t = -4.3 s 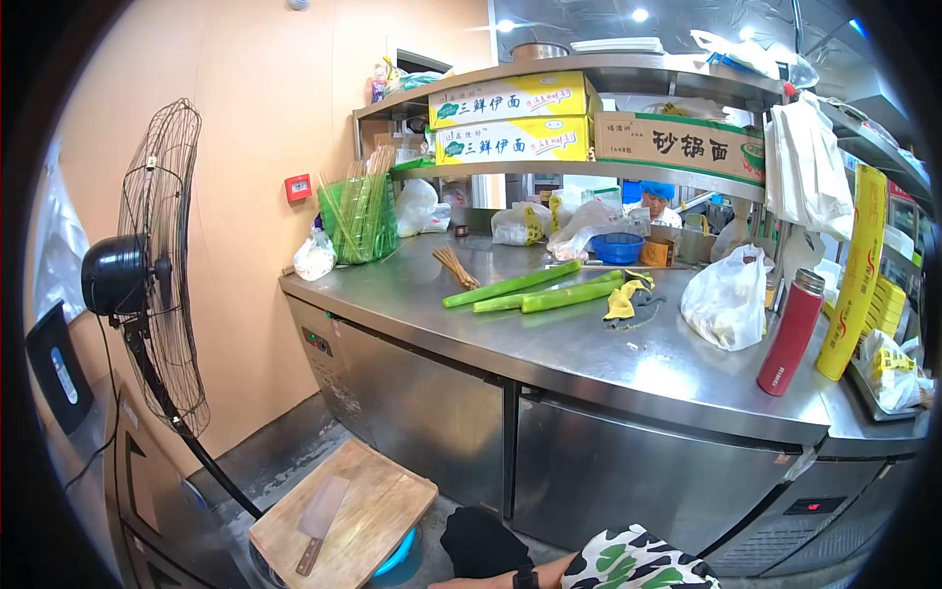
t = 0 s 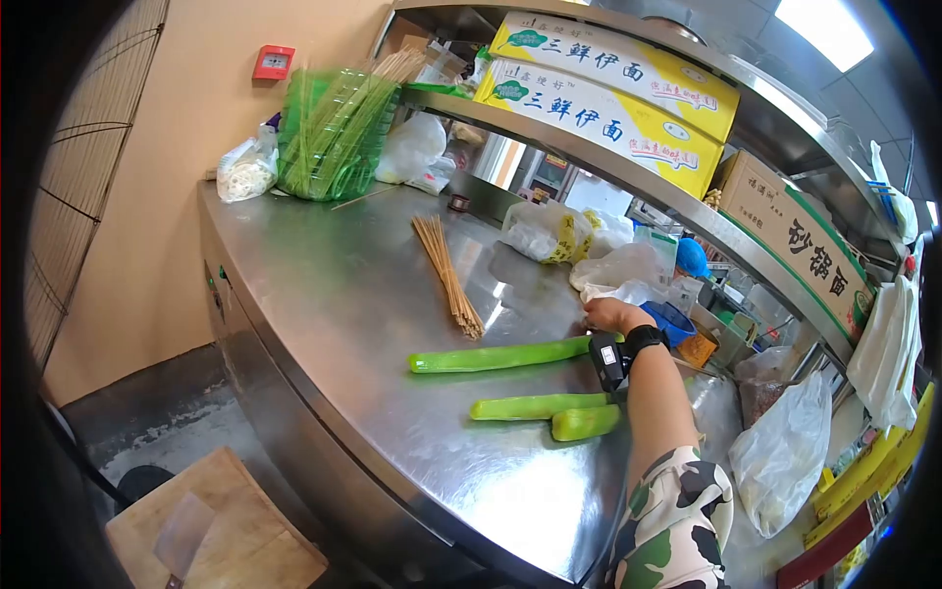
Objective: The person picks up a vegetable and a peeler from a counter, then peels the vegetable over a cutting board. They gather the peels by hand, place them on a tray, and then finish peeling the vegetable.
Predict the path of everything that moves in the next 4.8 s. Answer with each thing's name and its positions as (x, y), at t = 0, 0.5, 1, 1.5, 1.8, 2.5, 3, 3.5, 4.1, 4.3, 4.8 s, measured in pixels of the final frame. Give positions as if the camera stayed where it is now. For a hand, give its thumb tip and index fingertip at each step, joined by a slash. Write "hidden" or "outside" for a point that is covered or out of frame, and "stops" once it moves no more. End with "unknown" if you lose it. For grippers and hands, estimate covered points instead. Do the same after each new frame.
wooden cutting board: (213, 537) (213, 537) (213, 537) (213, 537) (222, 546) (240, 556) (229, 561) (241, 552) (248, 562) (241, 573) (225, 586)
metal vegetable peeler: hidden hidden (759, 268) outside (294, 588) (321, 570) outside outside outside outside outside

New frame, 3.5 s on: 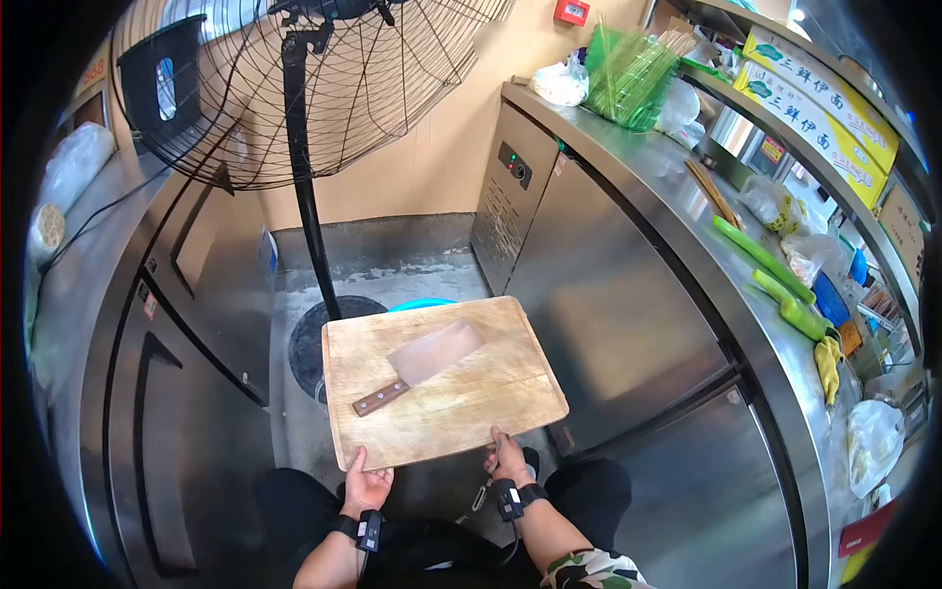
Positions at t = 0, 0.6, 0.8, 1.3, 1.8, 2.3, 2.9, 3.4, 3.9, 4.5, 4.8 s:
wooden cutting board: (442, 380) (443, 390) (428, 399) stops
cleaver with wooden handle: (422, 362) (422, 362) (422, 362) (422, 362) (422, 362) (422, 362) (415, 380) (406, 378) (367, 379) (330, 350) (119, 302)
metal vegetable peeler: (483, 490) (487, 481) (479, 495) (487, 505) (532, 515) (609, 515) (872, 441) hidden hidden hidden hidden
long green celtuce stalk: (782, 296) (782, 296) (782, 296) (782, 296) (782, 296) (782, 296) (782, 296) (782, 294) (784, 281) (719, 337) (524, 442)
left hand: (361, 447)/(369, 444) (398, 456)/(405, 448) (383, 470)/(392, 464) (412, 515)/(424, 513) (431, 578)/(435, 562) (414, 548)/(416, 541) (370, 438)/(367, 411) (379, 442)/(368, 427) (347, 442)/(340, 429) (335, 468)/(318, 449) (163, 462)/(150, 413)
right hand: (492, 426)/(492, 436) (487, 437)/(485, 448) (474, 455)/(470, 467) (486, 488)/(482, 492) (533, 500)/(525, 498) (654, 488)/(625, 496) (869, 450)/(875, 424) (806, 325)/(800, 297) (778, 288)/(771, 272) (834, 429)/(855, 385) (580, 434)/(591, 417)

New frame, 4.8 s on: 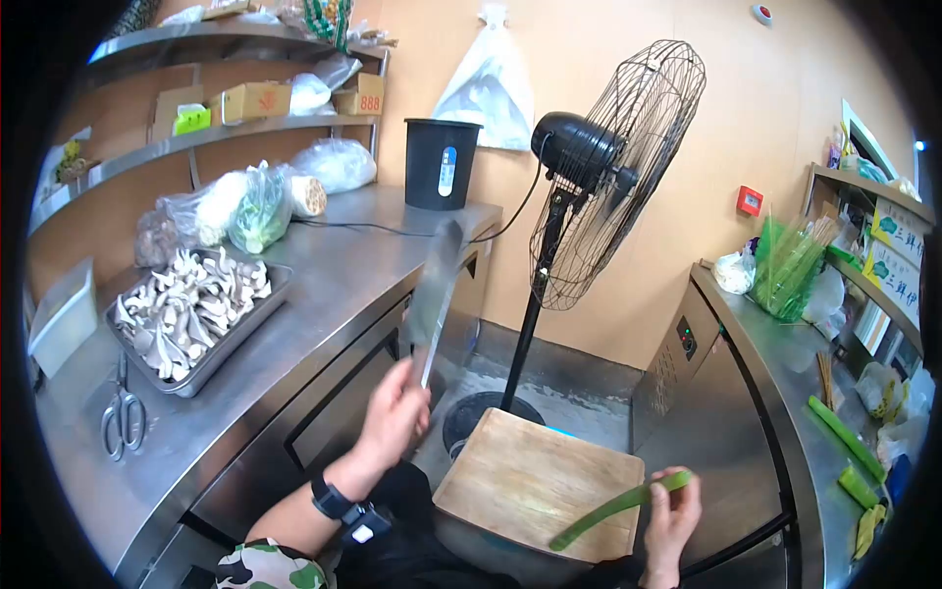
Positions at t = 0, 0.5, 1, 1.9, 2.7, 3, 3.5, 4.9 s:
cleaver with wooden handle: (433, 302) (295, 274) (304, 277) (323, 284) (323, 284) (323, 284) (323, 284) hidden
metal vegetable peeler: hidden hidden hidden hidden (559, 525) (558, 518) (536, 519) (522, 517)
long green celtuce stalk: (618, 505) (634, 526) (611, 501) (508, 503) (497, 528) stops
left hand: (427, 387)/(428, 364) (356, 265)/(336, 254) (577, 542)/(592, 524) (505, 496)/(512, 499) (493, 517)/(505, 525) (494, 520)/(506, 523) (506, 531)/(514, 528) (495, 517)/(499, 523)
right hand: (657, 487)/(667, 477) (680, 510)/(689, 500) (682, 465)/(686, 457) unknown

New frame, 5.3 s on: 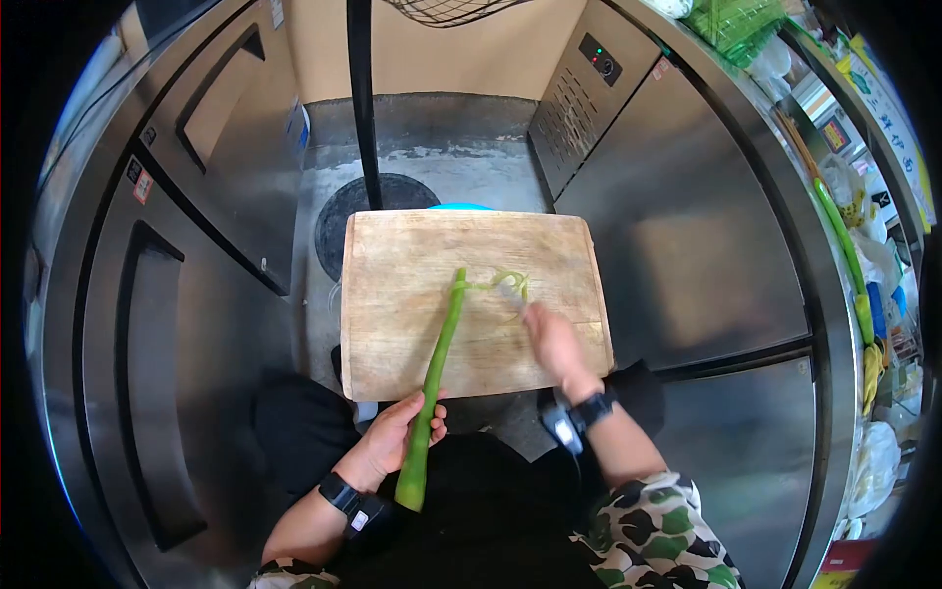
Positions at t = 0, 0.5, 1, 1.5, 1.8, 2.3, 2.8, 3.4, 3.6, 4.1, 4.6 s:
metal vegetable peeler: (520, 305) (514, 269) (503, 284) (454, 371) (512, 264) (514, 263) (459, 340) (459, 354) (502, 264) (452, 353) (459, 362)
left hand: (421, 395)/(444, 393) (424, 399)/(443, 396) (435, 410)/(439, 400) (418, 397)/(440, 392) stops
right hand: (522, 317)/(526, 324) (514, 271)/(523, 281) (508, 292)/(519, 297) (466, 373)/(477, 371) (509, 273)/(521, 282) (513, 272)/(523, 281) (468, 343)/(478, 343) (471, 357)/(481, 356) (502, 272)/(513, 280) (465, 356)/(475, 358) (475, 364)/(483, 364)

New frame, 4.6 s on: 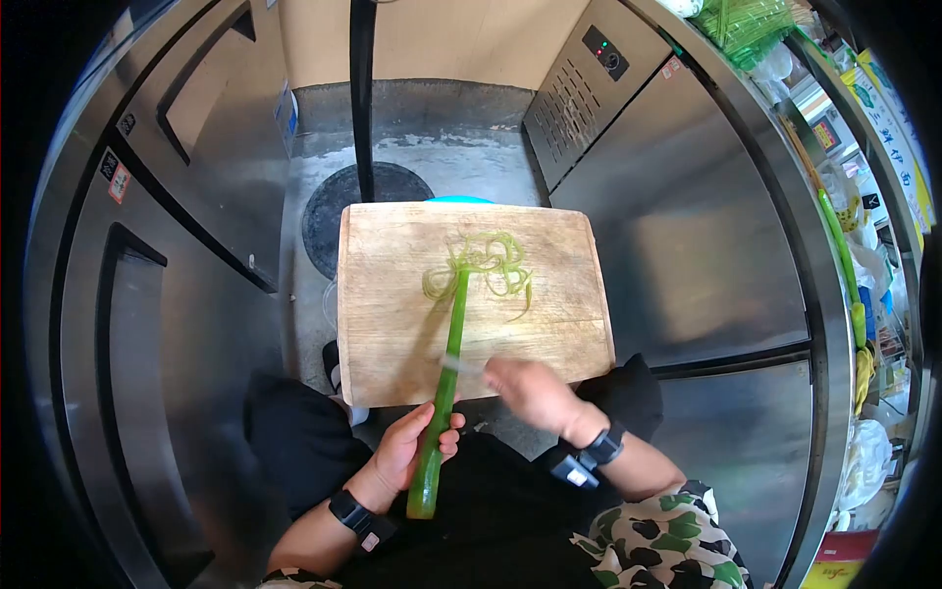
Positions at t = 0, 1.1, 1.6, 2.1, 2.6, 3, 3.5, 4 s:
metal vegetable peeler: (471, 368) (540, 285) (527, 351) (642, 346) (566, 380) (512, 391) (549, 279) (508, 293)
long green celtuce stalk: (445, 392) (448, 392) (470, 368) (591, 360) (478, 417) (482, 415) (467, 400) (456, 392)
left hand: (431, 405)/(458, 397) (438, 411)/(457, 400) (463, 430)/(468, 395) (456, 377)/(462, 357) (479, 426)/(484, 398) (483, 421)/(492, 406) (461, 409)/(475, 404) (446, 401)/(466, 403)
right hand: (489, 370)/(495, 369) (547, 292)/(555, 298) (521, 355)/(519, 358) (572, 385)/(575, 351) (549, 409)/(553, 397) (519, 405)/(520, 403) (551, 288)/(557, 296) (520, 305)/(528, 310)

